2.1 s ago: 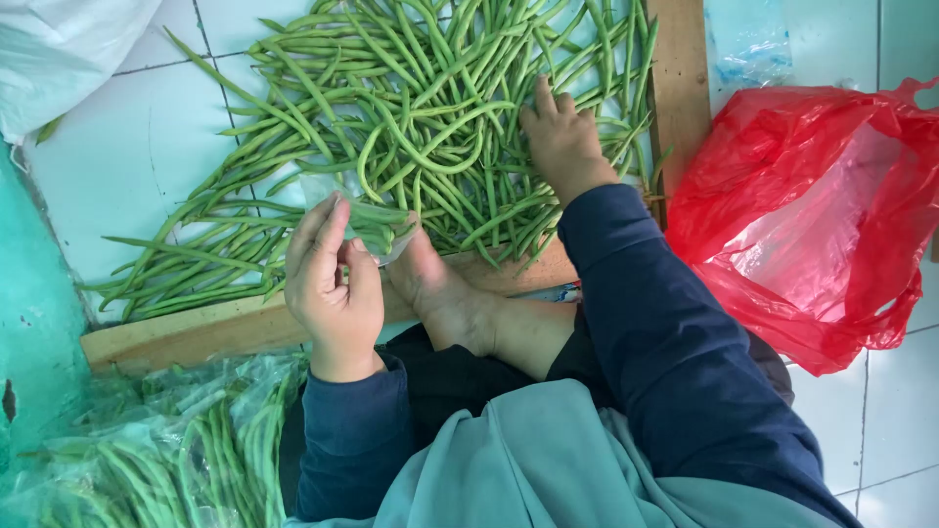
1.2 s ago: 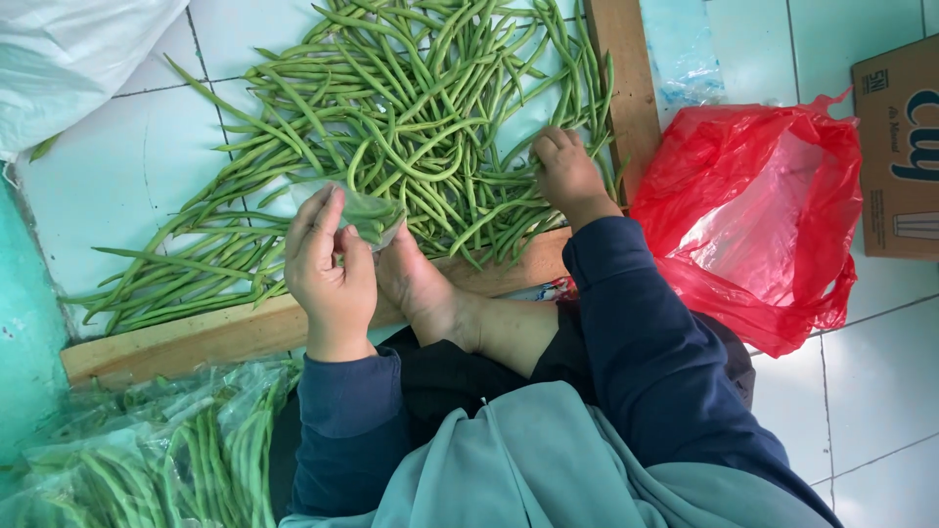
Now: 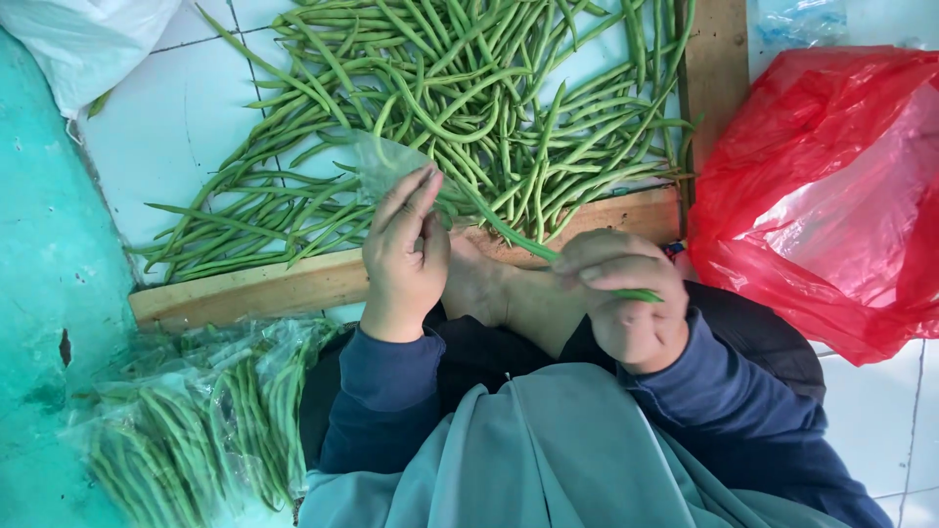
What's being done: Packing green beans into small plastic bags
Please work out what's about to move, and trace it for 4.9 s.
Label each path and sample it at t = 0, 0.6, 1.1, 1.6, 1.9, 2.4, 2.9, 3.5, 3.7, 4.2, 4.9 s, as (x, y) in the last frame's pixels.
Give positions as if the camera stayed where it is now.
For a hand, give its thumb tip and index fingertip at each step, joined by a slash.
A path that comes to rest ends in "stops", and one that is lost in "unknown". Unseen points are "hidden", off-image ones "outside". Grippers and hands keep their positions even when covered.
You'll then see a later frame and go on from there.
small clear plastic bag of green beans: (403, 173) (376, 200) (378, 193) (393, 195) (385, 194) (393, 184) (383, 183) (384, 182) (402, 187) (378, 231) (400, 222)
green bean: hidden hidden (545, 143) (520, 134) (471, 247) (528, 248) (540, 214) (565, 278) (501, 229) hidden hidden
left hand: (426, 210)/(439, 175) (347, 226)/(328, 188) (356, 212)/(337, 177) (379, 210)/(368, 176) (373, 210)/(362, 176) (466, 218)/(475, 181) (434, 210)/(442, 177) (424, 220)/(436, 187) (434, 226)/(448, 195) (351, 254)/(348, 223) (380, 234)/(386, 202)
right hand: (646, 313)/(591, 283) (617, 114)/(614, 97) (508, 235)/(522, 220) (537, 173)/(542, 154) (502, 276)/(488, 256) (522, 257)/(520, 201) (562, 227)/(542, 203) (663, 315)/(626, 291) (527, 294)/(527, 212) (594, 115)/(595, 103) (575, 140)/(581, 124)

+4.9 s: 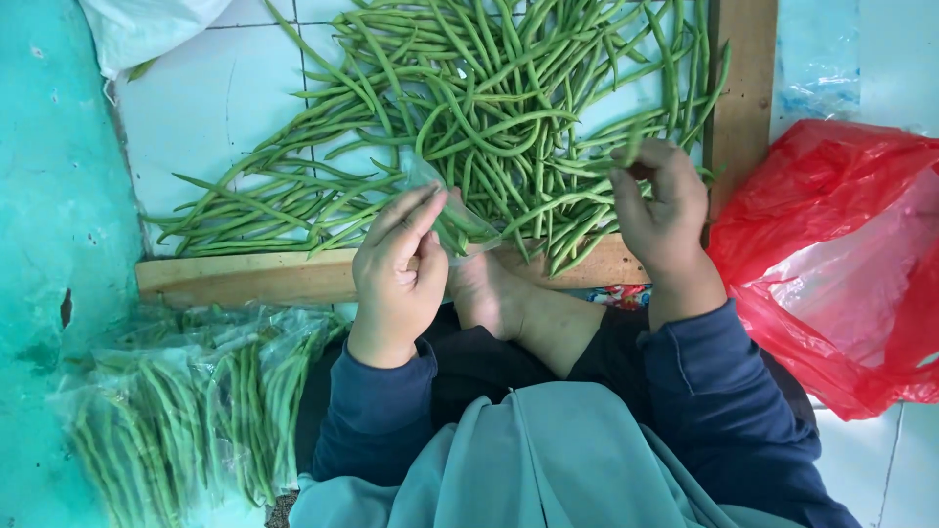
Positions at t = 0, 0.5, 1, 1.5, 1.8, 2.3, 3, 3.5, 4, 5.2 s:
small clear plastic bag of green beans: (452, 217) (460, 191) (419, 211) (421, 208) (412, 211) (408, 200) (408, 207) (450, 210) (460, 201) (416, 192)
green bean: (631, 150) (575, 263) hidden hidden hidden hidden hidden hidden hidden hidden
green bean: hidden hidden hidden hidden hidden hidden (669, 134) (661, 316) hidden hidden
left hand: (429, 226)/(445, 195) (469, 230)/(489, 199) (386, 235)/(375, 193) (390, 235)/(379, 191) (380, 232)/(364, 190) (388, 225)/(373, 186) (389, 221)/(379, 185) (435, 225)/(443, 190) (441, 223)/(448, 185) (393, 211)/(382, 174)
right hand: (617, 168)/(627, 153) (560, 283)/(592, 217) (627, 147)/(631, 131) (575, 156)/(563, 135) (570, 166)/(556, 155) (607, 143)/(602, 124) (665, 135)/(669, 125) (722, 345)/(755, 327) (566, 254)/(575, 209) (586, 142)/(572, 100)

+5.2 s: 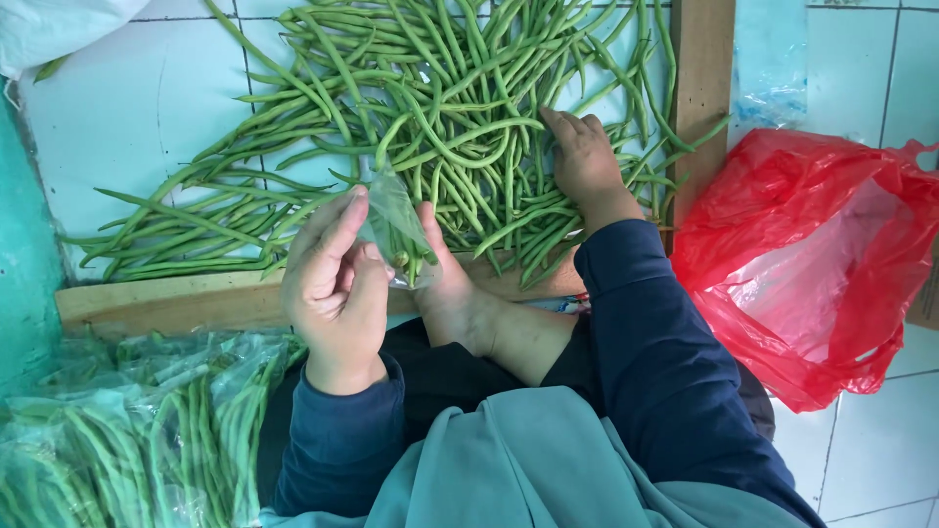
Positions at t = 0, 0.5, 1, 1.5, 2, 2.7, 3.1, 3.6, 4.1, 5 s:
small clear plastic bag of green beans: (396, 223) (391, 247) (401, 245) (424, 239) (420, 214) (417, 212) (395, 224) (491, 244) (579, 235) (525, 232)
green bean: hidden hidden (591, 137) (666, 350) (538, 301) hidden hidden hidden hidden hidden
left hand: (370, 243)/(358, 206) (364, 253)/(352, 218) (374, 241)/(366, 205) (398, 249)/(404, 215) (429, 247)/(444, 212) (451, 258)/(468, 227) (374, 251)/(351, 213) (462, 300)/(432, 259) (544, 290)/(548, 235) (513, 241)/(515, 242)
right hand: (557, 150)/(543, 108) (566, 160)/(557, 144) (586, 141)/(582, 135) (814, 439)/(836, 444) (589, 344)/(618, 341) (481, 240)/(473, 238) (508, 254)/(493, 210) (468, 262)/(466, 226) (573, 257)/(582, 220) (539, 278)/(548, 248)

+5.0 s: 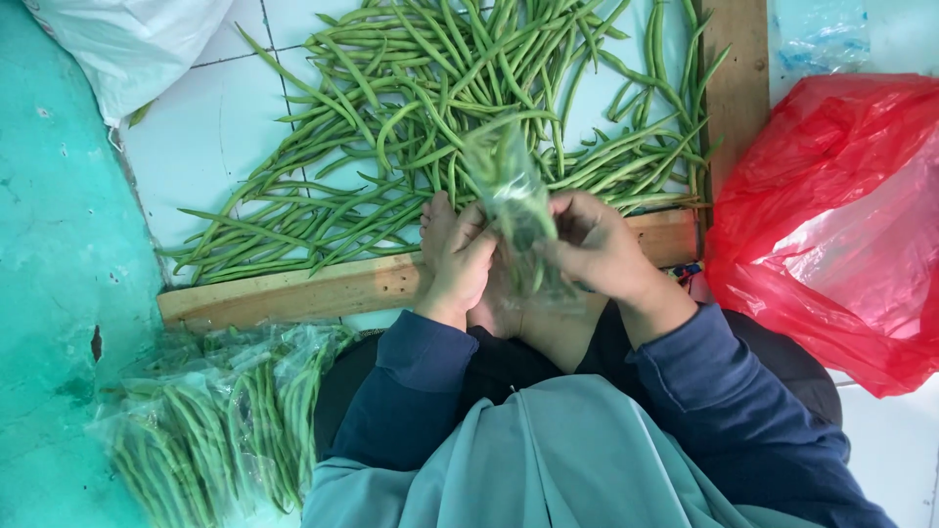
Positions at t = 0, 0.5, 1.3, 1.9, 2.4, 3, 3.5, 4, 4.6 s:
small clear plastic bag of green beans: (516, 208) (516, 209) (524, 218) (533, 221) (534, 229) (529, 226) (524, 224) (528, 221) (530, 216)
left hand: (507, 218)/(510, 220) (528, 241)/(506, 207) (524, 236)/(511, 219) (539, 249)/(525, 222) (550, 273)/(534, 233) (522, 241)/(519, 225) (513, 223)/(513, 212) (531, 241)/(518, 216) (535, 252)/(524, 231)
right hand: (533, 253)/(540, 222) (537, 219)/(538, 200) (559, 195)/(559, 188) (591, 190)/(587, 157) (567, 216)/(582, 190) (546, 236)/(544, 188) (549, 199)/(543, 197) (535, 222)/(536, 209) (539, 237)/(541, 220)

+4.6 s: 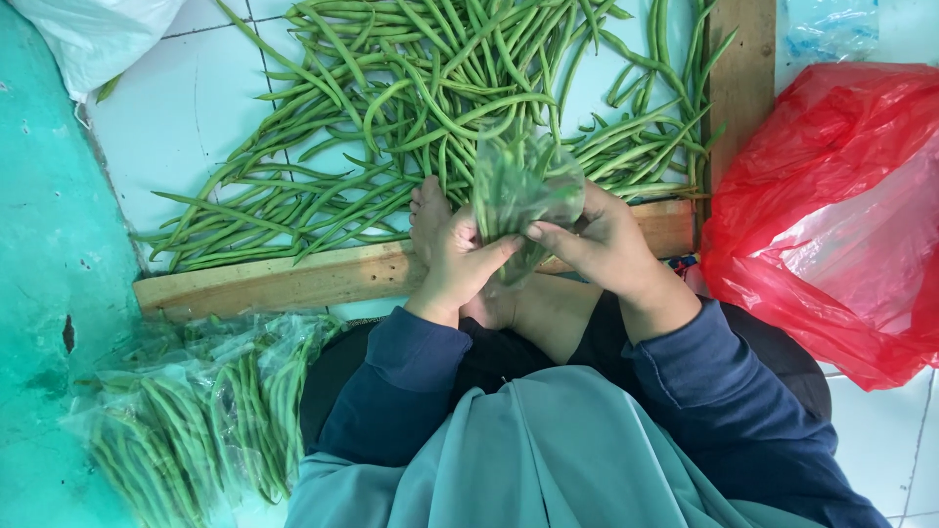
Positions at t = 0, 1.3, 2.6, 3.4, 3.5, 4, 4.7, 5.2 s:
small clear plastic bag of green beans: (521, 202) (544, 194) (529, 197) (548, 276) (538, 284) (537, 513) outside outside
long green bean: hidden (787, 242) (548, 96) (548, 96) (548, 96) (548, 96) hidden hidden
left hand: (525, 240)/(515, 218) (525, 238)/(522, 210) (526, 227)/(536, 216) (528, 273)/(517, 234) (510, 283)/(497, 249) outside outside outside
right hand: (530, 225)/(533, 207) (802, 217)/(847, 217) (572, 206)/(570, 181) (560, 318)/(571, 233) (553, 326)/(567, 263) (555, 511)/(572, 499) outside outside

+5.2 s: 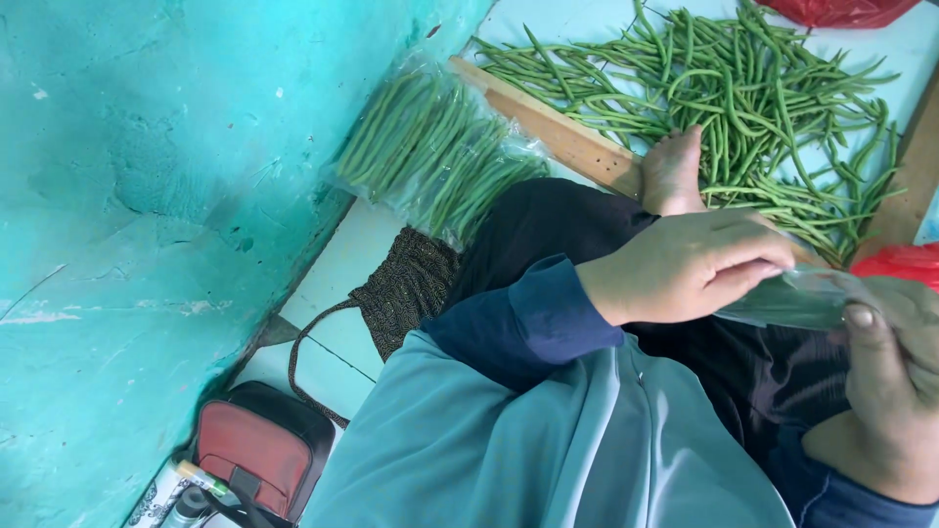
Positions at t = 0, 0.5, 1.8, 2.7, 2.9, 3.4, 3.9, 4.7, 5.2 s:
small clear plastic bag of green beans: (792, 299) (654, 177) (409, 113) (452, 132) stops
empty clear plastic bag: hidden hidden hidden hidden hidden outside (898, 361) outside (858, 184)
left hand: (772, 269)/(787, 266) (621, 136)/(620, 139) (411, 196)/(387, 177) (675, 320)/(701, 303) (769, 356)/(801, 346) (934, 391)/outside (833, 385)/(822, 374) (852, 369)/(861, 363) (782, 138)/(812, 161)
right hand: (861, 305)/(838, 280) (706, 148)/(689, 142) (451, 183)/(448, 167) (833, 347)/(856, 342) (828, 352)/(850, 351) (917, 383)/outside (824, 356)/(847, 356) outside outside/(933, 159)

